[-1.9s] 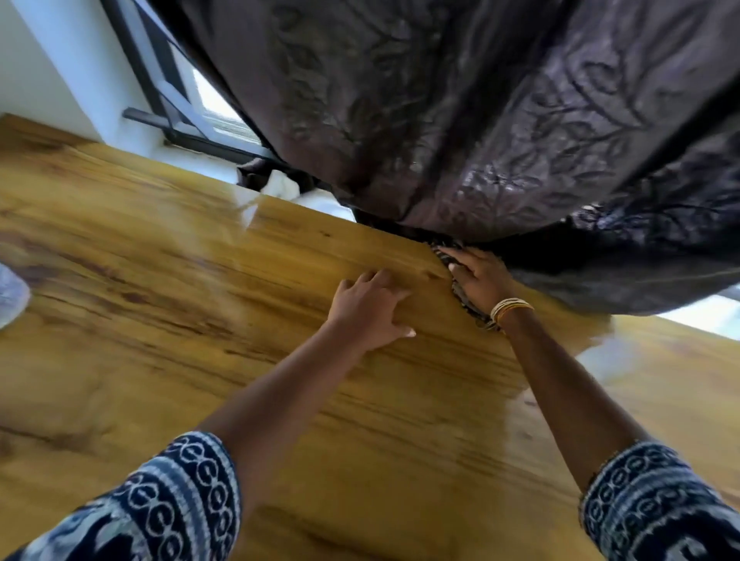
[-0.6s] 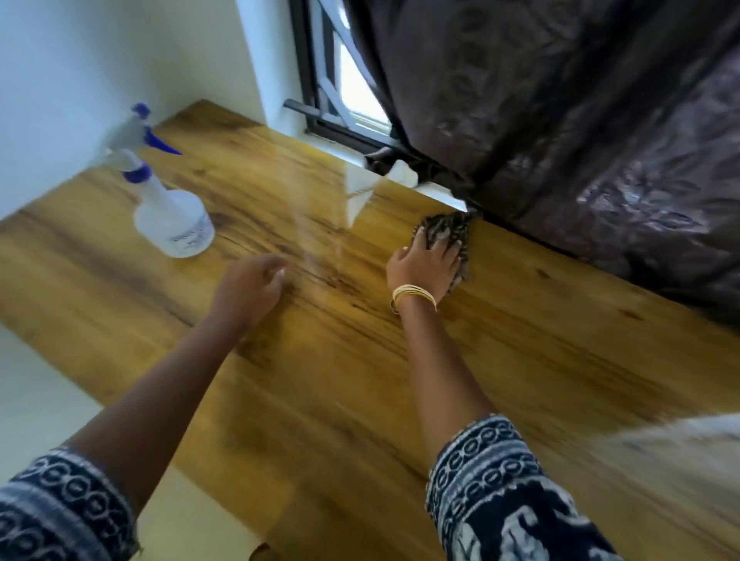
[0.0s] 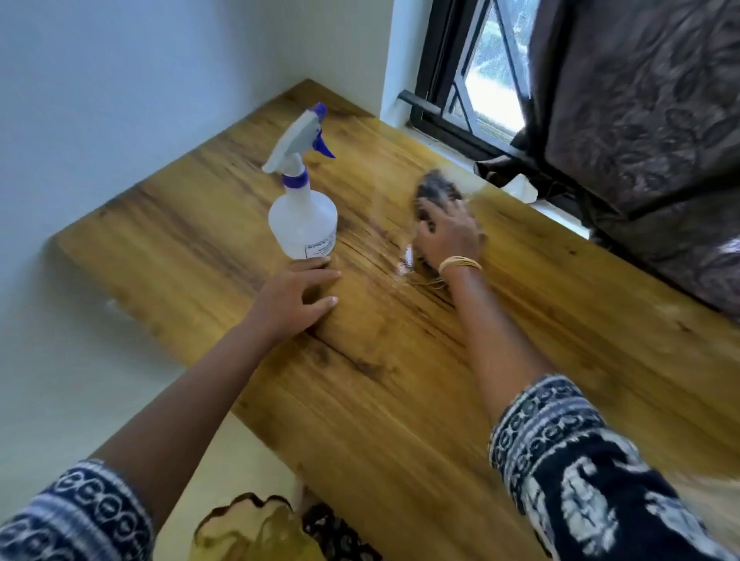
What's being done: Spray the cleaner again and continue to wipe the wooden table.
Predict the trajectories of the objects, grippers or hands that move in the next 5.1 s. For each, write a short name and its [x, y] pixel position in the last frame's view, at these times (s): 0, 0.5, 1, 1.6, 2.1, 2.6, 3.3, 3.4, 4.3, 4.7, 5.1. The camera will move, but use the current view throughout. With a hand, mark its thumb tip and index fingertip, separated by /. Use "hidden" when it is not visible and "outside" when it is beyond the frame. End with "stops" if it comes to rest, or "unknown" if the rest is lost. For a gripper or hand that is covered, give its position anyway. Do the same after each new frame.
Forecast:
dark checkered cloth: [437, 201] [447, 239] [566, 346] [488, 478] outside [529, 542] [114, 240] [90, 228] [155, 279] [314, 406] outside
left hand: [335, 297]/[338, 272] [334, 308]/[339, 269] [397, 440]/[385, 361] [443, 559]/[432, 423] [444, 559]/[433, 427] [280, 448]/[287, 408] [2, 317]/[17, 269] outside/[12, 266] [56, 347]/[51, 295] [215, 465]/[216, 402] outside
right hand: [422, 224]/[421, 203] [405, 258]/[418, 237] [535, 360]/[547, 333] [453, 537]/[449, 479] outside [451, 533]/[496, 507] [83, 279]/[98, 242] [73, 270]/[76, 236] [137, 317]/[155, 291] [294, 447]/[312, 419] outside

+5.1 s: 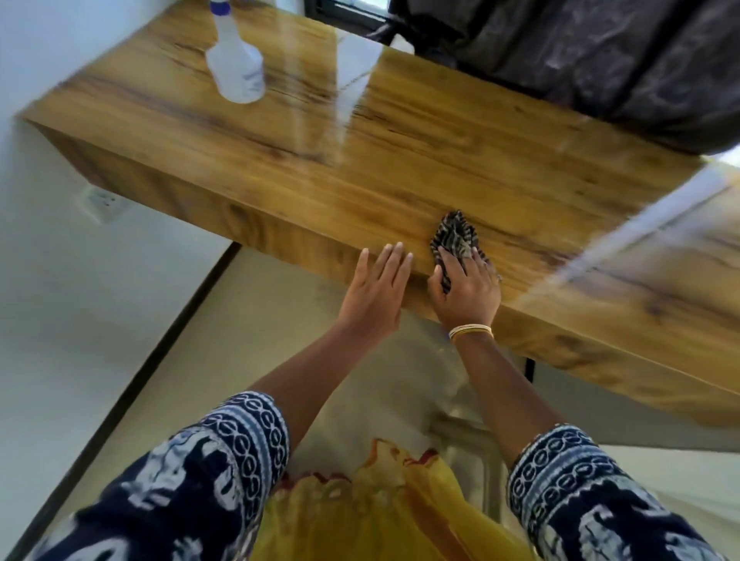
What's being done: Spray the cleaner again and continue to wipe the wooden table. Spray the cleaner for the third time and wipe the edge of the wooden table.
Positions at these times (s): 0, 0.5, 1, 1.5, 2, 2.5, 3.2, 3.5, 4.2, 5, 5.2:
dark checkered cloth: [456, 242] [651, 312] outside outside [485, 259] [328, 153] [298, 31] [310, 23] [322, 28] [328, 26] [327, 38]
white spray bottle with blue trigger: [234, 56] [234, 56] [234, 56] [234, 56] [234, 56] [234, 56] [237, 47] [235, 55] [242, 67] [253, 49] [251, 53]
left hand: [398, 303]/[408, 256] [572, 358]/[607, 322] [589, 391]/[653, 339] [620, 382]/[643, 347] [437, 236]/[455, 238] [261, 130]/[276, 125] [251, 5]/outside [245, 18]/outside [260, 31]/[282, 43] [266, 20]/[278, 3] [269, 22]/[266, 24]
right hand: [449, 271]/[452, 256] [635, 339]/[635, 321] outside [725, 370]/[716, 354] [507, 246]/[487, 244] [346, 134]/[329, 129] [311, 8]/[295, 7] [323, 2]/outside outside/[307, 4] [341, 4]/outside [337, 15]/[318, 19]

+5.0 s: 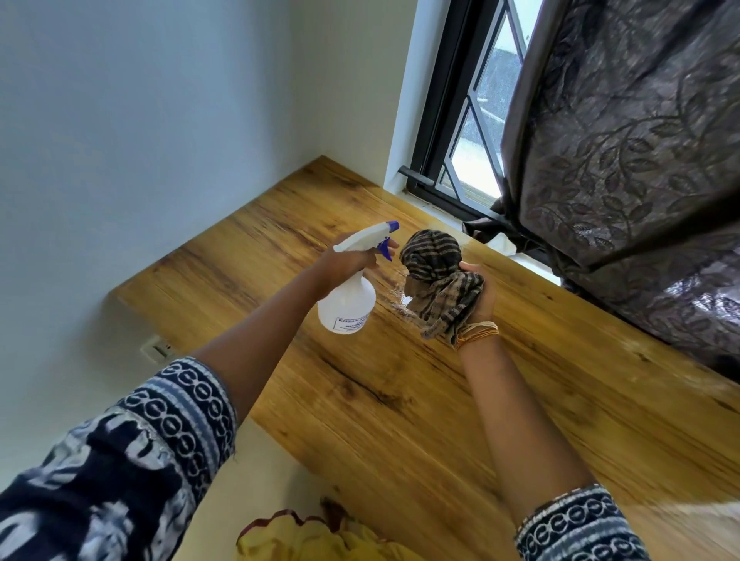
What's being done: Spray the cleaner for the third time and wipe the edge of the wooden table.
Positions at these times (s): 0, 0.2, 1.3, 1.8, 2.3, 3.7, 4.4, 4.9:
dark checkered cloth: [438, 283] [434, 288] hidden hidden [278, 349] [234, 407] [180, 362] [139, 335]
left hand: [372, 265]/[390, 249] [375, 266]/[371, 256] [91, 404]/[105, 380] [162, 345]/[162, 311] [172, 338]/[159, 307] [181, 347]/[160, 312] [116, 323]/[127, 298] [111, 323]/[137, 304]

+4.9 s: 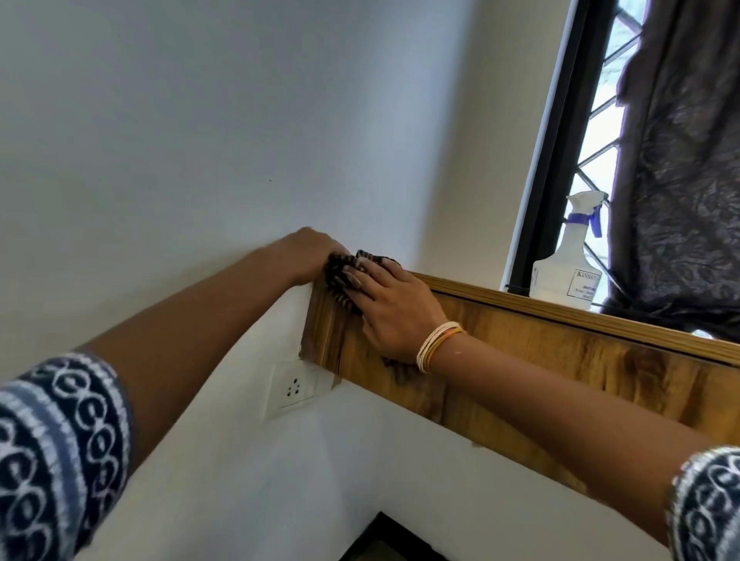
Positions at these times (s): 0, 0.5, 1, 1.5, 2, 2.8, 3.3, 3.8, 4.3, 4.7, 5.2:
dark checkered cloth: [347, 283] [327, 266] [423, 286] [323, 308] [451, 303] [613, 354] [552, 350] [661, 350] outside outside outside
left hand: [330, 257]/[353, 256] [287, 272]/[314, 222] [315, 286]/[311, 225] [292, 285]/[299, 227] [366, 289]/[355, 246] [431, 308]/[410, 276] [439, 307]/[408, 272] [605, 353]/[579, 311] [712, 380]/[709, 327] outside outside
right hand: [362, 315]/[354, 275] [338, 293]/[326, 263] [430, 301]/[445, 274] [334, 357]/[321, 325] [453, 350]/[450, 292] [591, 384]/[630, 317] [577, 390]/[586, 322] [653, 392]/[667, 327] outside outside outside

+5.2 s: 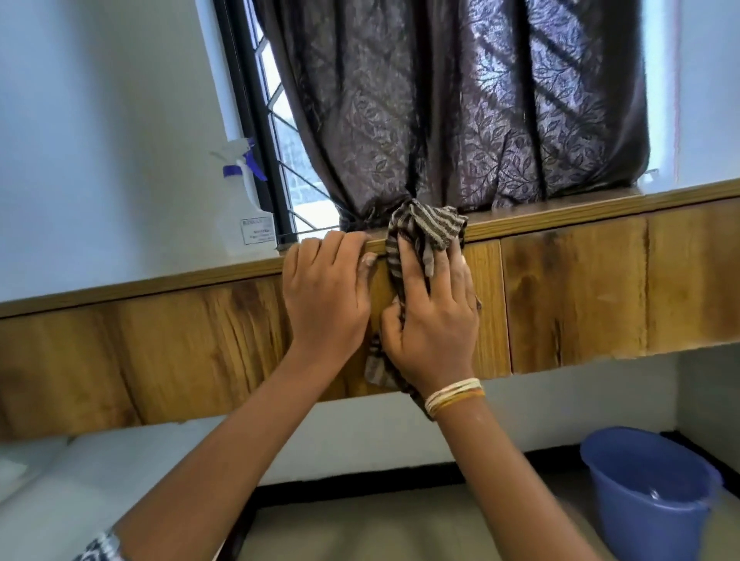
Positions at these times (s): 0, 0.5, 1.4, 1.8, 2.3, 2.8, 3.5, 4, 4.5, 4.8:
dark checkered cloth: [421, 249] [508, 240] outside [696, 200] outside outside outside outside outside outside
left hand: [359, 252]/[360, 243] [359, 253]/[350, 242] [586, 222]/[564, 192] [635, 257]/[573, 199] outside/[727, 159] outside outside outside outside outside
right hand: [399, 296]/[411, 234] [513, 290]/[524, 225] outside [680, 249]/[683, 192] outside outside outside outside outside outside

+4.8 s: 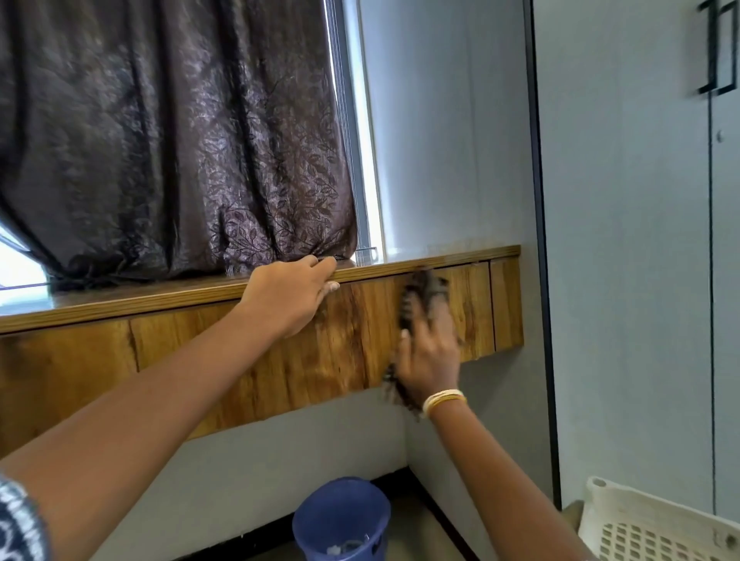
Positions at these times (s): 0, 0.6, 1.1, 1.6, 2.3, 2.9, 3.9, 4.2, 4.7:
dark checkered cloth: [419, 303] [371, 290] [490, 321] [312, 259] [47, 338] outside [8, 302] [108, 292] outside
left hand: [339, 276]/[330, 263] [339, 274]/[332, 259] [339, 274]/[331, 256] [197, 316]/[216, 266] outside outside outside outside outside
right hand: [404, 330]/[414, 297] [367, 313]/[365, 276] [487, 314]/[516, 301] [289, 278]/[299, 253] outside outside outside/[9, 313] [75, 281]/[118, 300] outside

